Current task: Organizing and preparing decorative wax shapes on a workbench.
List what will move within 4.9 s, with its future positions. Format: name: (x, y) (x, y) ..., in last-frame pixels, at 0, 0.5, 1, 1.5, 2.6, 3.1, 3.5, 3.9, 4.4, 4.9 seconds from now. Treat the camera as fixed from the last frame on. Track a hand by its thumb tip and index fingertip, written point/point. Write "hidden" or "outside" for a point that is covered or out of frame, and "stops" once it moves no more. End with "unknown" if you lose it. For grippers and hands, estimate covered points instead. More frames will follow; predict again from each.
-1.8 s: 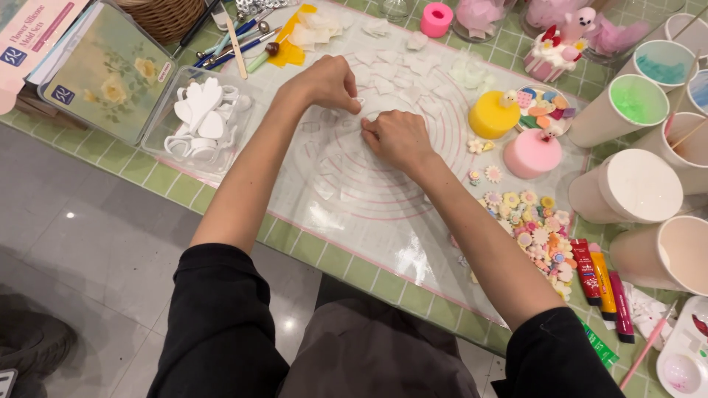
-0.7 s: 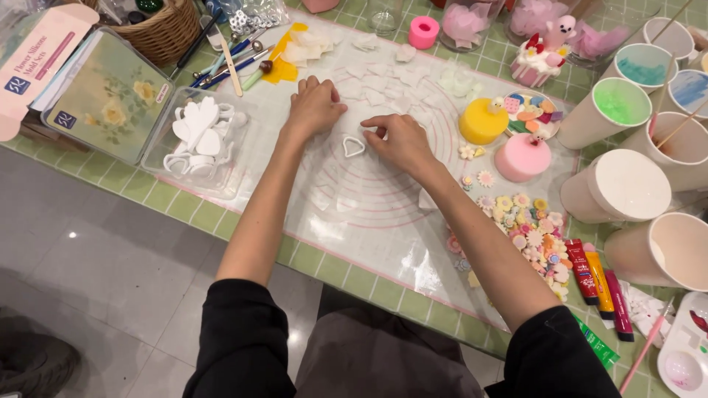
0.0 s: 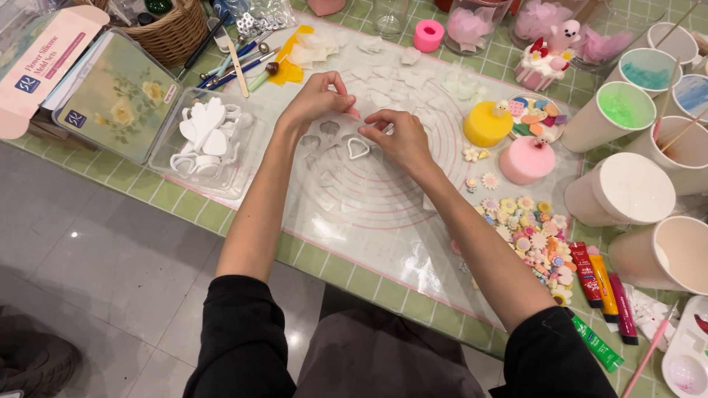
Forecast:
left hand: (353, 98)/(343, 97) (350, 96)/(338, 97) (357, 140)/(346, 128) (353, 141)/(346, 137) (348, 130)/(348, 129) (351, 131)/(348, 133) (346, 124)/(346, 126) (351, 136)/(349, 135) stops
right hand: (361, 131)/(368, 123) (356, 125)/(359, 121) (366, 122)/(363, 126) (360, 121)/(359, 121) (360, 125)/(356, 123) (356, 125)/(354, 126) (360, 123)/(356, 122) (360, 127)/(358, 121) (359, 130)/(357, 119) (355, 135)/(357, 131)

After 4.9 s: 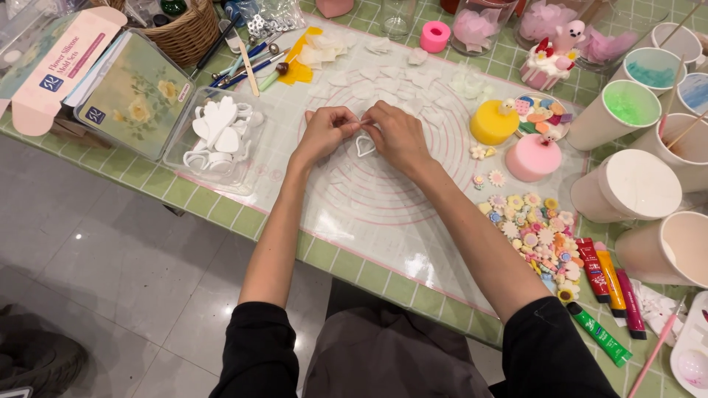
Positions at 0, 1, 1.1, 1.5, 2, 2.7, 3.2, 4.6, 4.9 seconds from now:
white silicone petal mold half: hidden (494, 174) (505, 176) (524, 173) (524, 172) (514, 177) (509, 178) (523, 169) (523, 168)
white silicone petal mold half: (437, 200) (437, 200) (437, 200) (437, 200) (437, 200) (437, 200) (437, 200) (486, 163) (498, 170)
thin translucent wax petal: (363, 123) (478, 137) (491, 141) (514, 146) (529, 167) (517, 174) (512, 175) (523, 168) hidden
left hand: (358, 127)/(357, 130) (465, 136)/(470, 131) (487, 136)/(491, 128) (511, 155)/(525, 134) (526, 164)/(527, 157) (516, 172)/(510, 167) (510, 174)/(504, 169) (503, 168)/(506, 153) (514, 168)/(515, 158)
right hand: (365, 127)/(368, 123) (492, 143)/(481, 143) (506, 148)/(494, 149) (566, 139)/(522, 144) (547, 165)/(521, 155) (533, 170)/(509, 165) (531, 170)/(506, 164) (551, 171)/(532, 152) (546, 171)/(525, 151)

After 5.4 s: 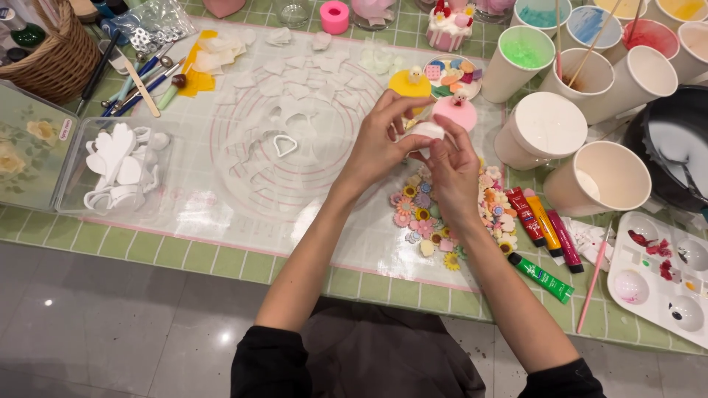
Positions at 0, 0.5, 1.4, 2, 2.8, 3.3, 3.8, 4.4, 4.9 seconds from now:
white silicone petal mold half: (430, 135) (446, 140) (437, 139) (425, 144) (443, 141) (450, 146) (441, 135) stops
white silicone petal mold half: (427, 129) (447, 132) (438, 129) (422, 136) (443, 133) (446, 138) (431, 131) (430, 126) (401, 124)
left hand: (430, 144)/(432, 103) (435, 147)/(441, 127) (451, 156)/(451, 105) (444, 143)/(433, 136) (433, 148)/(443, 131) (452, 154)/(450, 141) (435, 131)/(443, 122) (440, 136)/(439, 113) (427, 120)/(432, 107)
right hand: (435, 140)/(435, 117) (451, 144)/(453, 127) (442, 146)/(450, 128) (435, 148)/(438, 146) (456, 146)/(441, 122) (474, 141)/(447, 133) (453, 135)/(448, 104) (442, 137)/(443, 112) (456, 131)/(442, 114)

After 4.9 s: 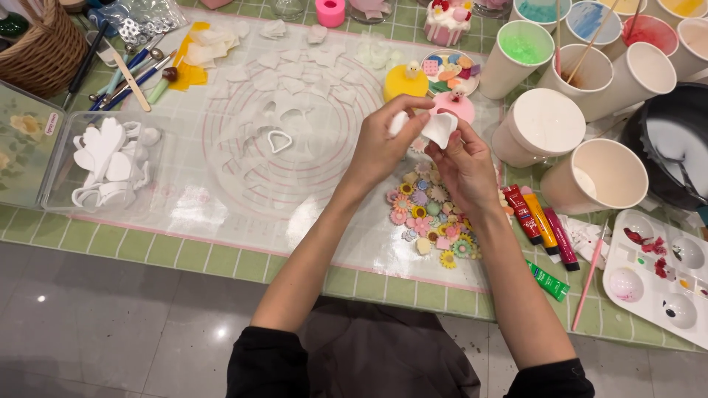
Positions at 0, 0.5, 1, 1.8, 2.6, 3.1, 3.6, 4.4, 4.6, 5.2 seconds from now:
white petal-shaped outline cutter: (279, 140) (279, 140) (279, 140) (279, 140) (279, 140) (279, 140) (279, 140) (279, 140) (265, 143) (223, 152)
white silicone petal mold half: (440, 129) (450, 129) (458, 153) (460, 161) (462, 156) (463, 155) (460, 156) (462, 158) (461, 158) (455, 159)
white silicone petal mold half: (399, 124) (390, 119) (387, 124) (389, 127) (393, 129) (268, 76) (308, 108) (369, 157) (384, 168) (384, 168)
thin translucent wax petal: (439, 128) (427, 115) (428, 124) (430, 130) (432, 126) (301, 69) (210, 111) (208, 118) (208, 118) hidden
left hand: (426, 120)/(431, 107) (419, 117)/(414, 115) (415, 121)/(414, 121) (422, 125)/(419, 132) (426, 130)/(422, 135) (299, 69)/(294, 77) (210, 108)/(189, 97) (412, 179)/(387, 154) (305, 147)/(312, 133) (238, 160)/(226, 140)
right hand: (455, 131)/(441, 113) (469, 125)/(452, 109) (433, 140)/(441, 119) (434, 139)/(438, 131) (438, 140)/(444, 130) (444, 138)/(441, 130) (440, 141)/(437, 133) (443, 142)/(440, 135) (440, 142)/(437, 135) (435, 144)/(431, 139)

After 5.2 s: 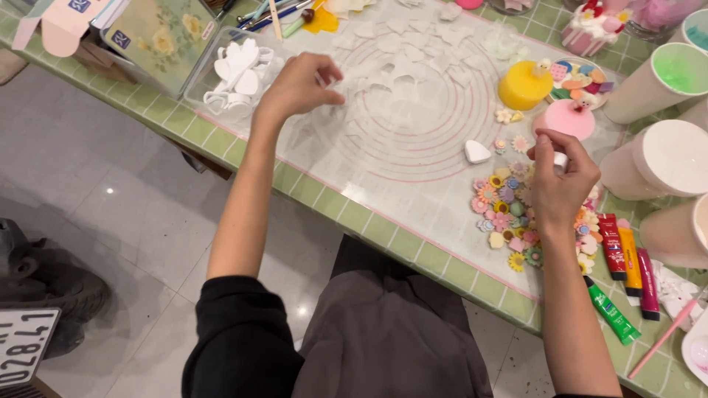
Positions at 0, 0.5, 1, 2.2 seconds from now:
white petal-shaped outline cutter: (334, 88) (327, 120) (306, 102) (303, 113)
white silicone petal mold half: (560, 159) (458, 161) hidden (407, 113)
left hand: (341, 102)/(335, 81) (337, 134)/(326, 114) (310, 107)/(310, 96) (309, 121)/(309, 106)
right hand: (543, 138)/(540, 132) (431, 158)/(426, 139) (344, 147)/(346, 124) (382, 112)/(386, 113)

